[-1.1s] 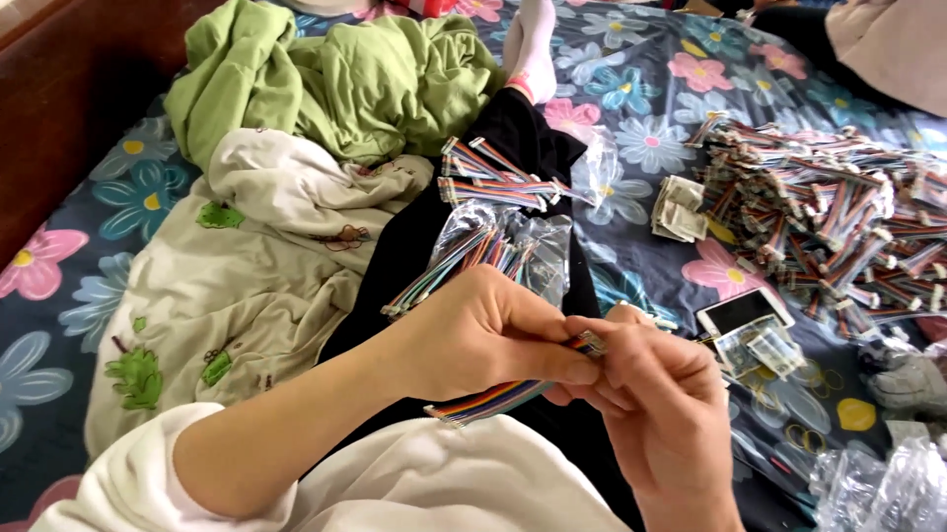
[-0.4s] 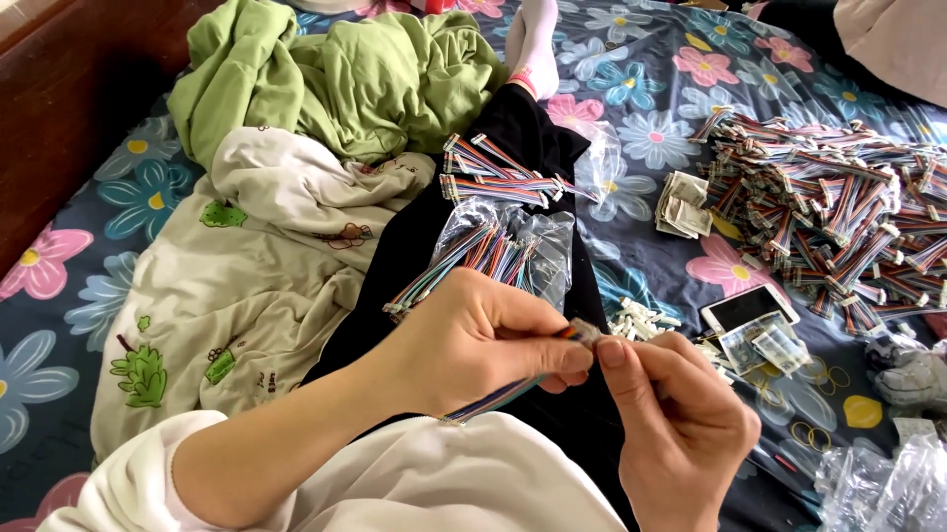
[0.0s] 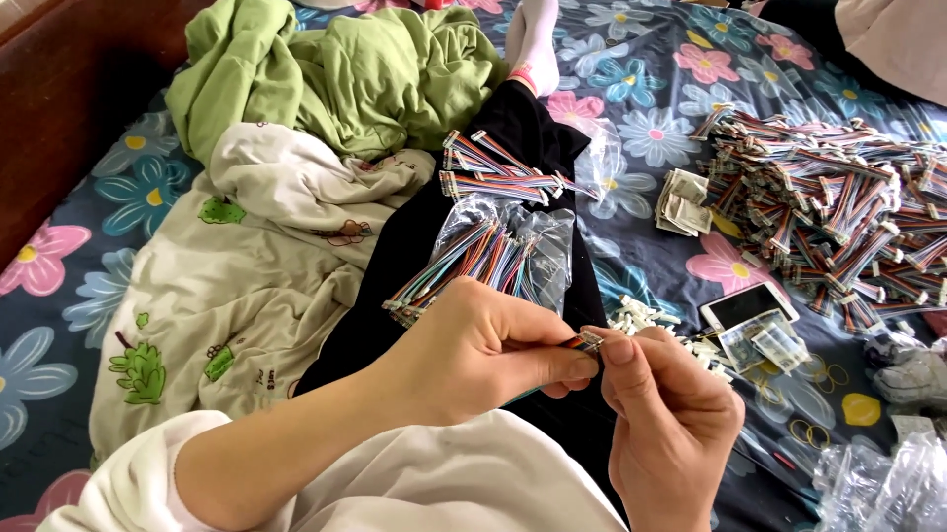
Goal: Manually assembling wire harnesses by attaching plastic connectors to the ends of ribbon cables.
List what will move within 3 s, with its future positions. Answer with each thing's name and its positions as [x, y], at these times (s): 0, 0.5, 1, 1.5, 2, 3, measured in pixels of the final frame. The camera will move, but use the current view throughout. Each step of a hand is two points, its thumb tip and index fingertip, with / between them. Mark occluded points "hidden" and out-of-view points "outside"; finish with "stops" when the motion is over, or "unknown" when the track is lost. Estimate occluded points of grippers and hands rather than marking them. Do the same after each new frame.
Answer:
multicolored ribbon cable: [553, 349] [543, 353] [542, 345] [543, 345] [550, 345] [528, 370]
small white plastic connector: [592, 338] [595, 344] [595, 337] [597, 336] [603, 333] [599, 317]
left hand: [589, 368]/[571, 390] [589, 366]/[565, 384] [590, 362]/[561, 388] [588, 359]/[560, 382] [591, 348]/[552, 376] [589, 337]/[594, 351]
right hand: [617, 344]/[600, 334] [618, 347]/[602, 345] [617, 346]/[605, 350] [617, 347]/[604, 334] [620, 339]/[609, 334] [623, 306]/[581, 297]

